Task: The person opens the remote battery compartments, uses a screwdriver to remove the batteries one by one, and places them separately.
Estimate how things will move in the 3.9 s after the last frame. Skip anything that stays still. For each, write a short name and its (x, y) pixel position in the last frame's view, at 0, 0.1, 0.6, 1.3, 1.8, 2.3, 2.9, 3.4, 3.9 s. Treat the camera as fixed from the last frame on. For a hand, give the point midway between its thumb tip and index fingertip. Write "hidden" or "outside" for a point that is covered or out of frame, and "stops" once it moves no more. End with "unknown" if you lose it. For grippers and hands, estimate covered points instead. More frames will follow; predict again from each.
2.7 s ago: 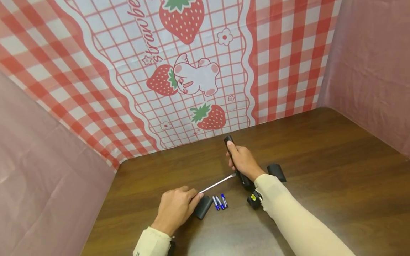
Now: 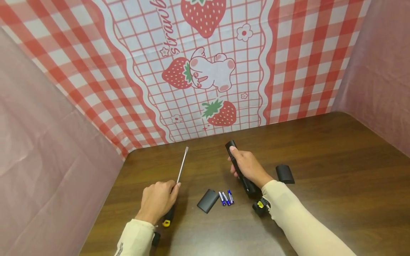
long black remote control: (240, 169) (240, 169) (240, 169) (240, 170) (239, 172) (238, 171) (234, 169) (228, 170) hidden

